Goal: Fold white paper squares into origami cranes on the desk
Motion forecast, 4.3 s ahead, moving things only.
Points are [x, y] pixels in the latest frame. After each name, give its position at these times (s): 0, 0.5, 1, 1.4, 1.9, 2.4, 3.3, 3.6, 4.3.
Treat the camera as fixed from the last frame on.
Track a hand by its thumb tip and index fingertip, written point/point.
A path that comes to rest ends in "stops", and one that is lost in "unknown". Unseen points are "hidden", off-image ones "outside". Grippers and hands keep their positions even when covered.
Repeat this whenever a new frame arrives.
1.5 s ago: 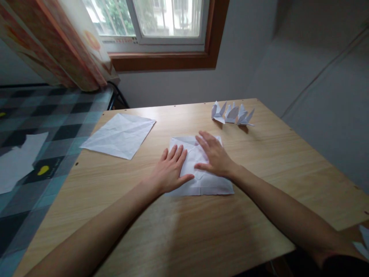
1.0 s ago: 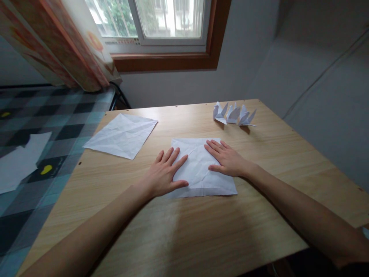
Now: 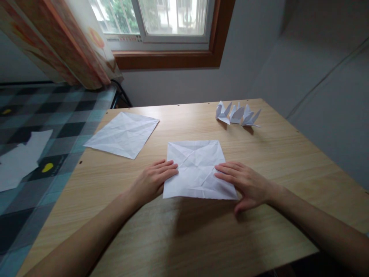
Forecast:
white paper square for origami: [197, 168] [195, 156] [198, 158] [198, 157] [197, 157] [195, 159] [185, 152] stops
left hand: [168, 178]/[179, 172] [165, 164]/[159, 143] [193, 165]/[192, 148] [194, 169]/[190, 146] [189, 167]/[181, 144] [183, 165]/[183, 147] [190, 164]/[183, 168] [188, 166]/[195, 158] [189, 165]/[187, 164]
right hand: [231, 208]/[214, 176] [220, 161]/[221, 146] [215, 164]/[217, 138] [183, 180]/[182, 149] [210, 173]/[210, 147] [215, 173]/[211, 174] [206, 156]/[203, 147] [205, 160]/[199, 156] [211, 163]/[207, 159]

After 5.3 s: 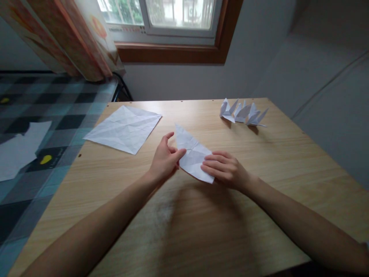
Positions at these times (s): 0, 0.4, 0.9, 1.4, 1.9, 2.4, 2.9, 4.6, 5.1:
white paper square for origami: [194, 156] [195, 160] [195, 160] [194, 155] [191, 155] [191, 154] [197, 147] [194, 153] [197, 151]
left hand: [186, 150]/[177, 135] [183, 157]/[192, 150] [189, 168]/[190, 149] [192, 167]/[195, 153] [194, 171]/[197, 154] [194, 172]/[197, 157] [192, 146]/[189, 152] unknown
right hand: [210, 170]/[201, 171] [208, 176]/[205, 174] [211, 174]/[207, 174] [207, 156]/[203, 144] [215, 164]/[207, 162] [216, 158]/[213, 159] [196, 156]/[194, 151] [191, 162]/[195, 146] [195, 152]/[205, 138]

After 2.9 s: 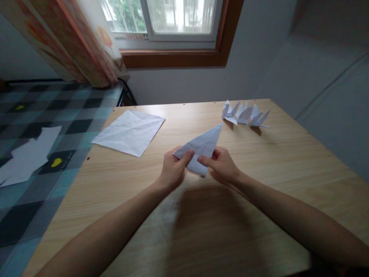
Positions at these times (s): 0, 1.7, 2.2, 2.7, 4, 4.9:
white paper square for origami: [200, 150] [197, 156] [200, 154] [198, 157] [202, 158] [197, 157]
right hand: [199, 159]/[197, 154] [194, 165]/[198, 149] [198, 155]/[208, 141] [209, 149]/[203, 144] [207, 163]/[208, 142] [209, 163]/[210, 166]

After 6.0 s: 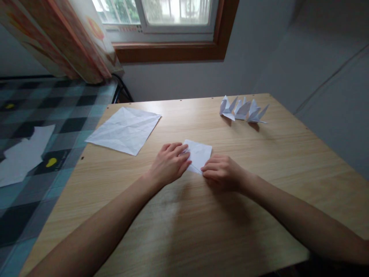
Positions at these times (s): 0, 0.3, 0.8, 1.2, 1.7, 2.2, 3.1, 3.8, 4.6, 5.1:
left hand: [191, 162]/[189, 157] [190, 162]/[193, 154] [187, 162]/[195, 155] [188, 167]/[196, 156] [192, 169]/[196, 156] [192, 170]/[196, 156] [183, 163]/[194, 150] [195, 172]/[190, 166] [193, 168]/[189, 159] [186, 159]/[184, 161]

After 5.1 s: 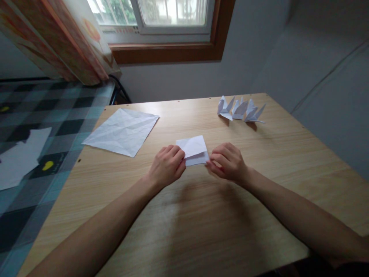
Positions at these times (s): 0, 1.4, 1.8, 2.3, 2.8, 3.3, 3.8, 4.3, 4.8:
left hand: [184, 159]/[182, 162] [182, 166]/[189, 159] [184, 161]/[184, 160] [183, 157]/[190, 141] [182, 149]/[176, 160] [196, 168]/[191, 165] [192, 165]/[191, 163] [193, 168]/[192, 168] [193, 168]/[199, 164]
right hand: [207, 163]/[208, 163] [199, 167]/[197, 160] [200, 169]/[199, 167] [201, 168]/[193, 168] [200, 174]/[192, 172] [196, 168]/[190, 164] [202, 161]/[198, 161] [203, 156]/[201, 158] [203, 148]/[211, 122]

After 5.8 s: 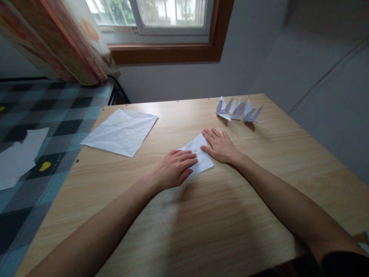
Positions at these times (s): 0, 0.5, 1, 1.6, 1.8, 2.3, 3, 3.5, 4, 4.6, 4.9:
white paper square for origami: [196, 155] [194, 155] [192, 156] [191, 161] [191, 161] [191, 162] [193, 156] [192, 156] [188, 151] stops
left hand: [192, 170]/[199, 163] [190, 164]/[191, 155] [184, 158]/[182, 146] [175, 154]/[181, 155] [180, 156]/[181, 156] [192, 170]/[190, 153] [195, 173]/[192, 153] [197, 179]/[192, 152] [184, 157]/[187, 153] [178, 146]/[176, 142] [179, 152]/[176, 134]
right hand: [201, 147]/[201, 133] [203, 146]/[204, 142] [199, 154]/[198, 145] [204, 155]/[199, 157] [201, 159]/[196, 160] [190, 175]/[190, 148] [204, 154]/[200, 148] [203, 157]/[198, 145] [198, 154]/[201, 140] [196, 159]/[192, 145] [200, 157]/[202, 130]

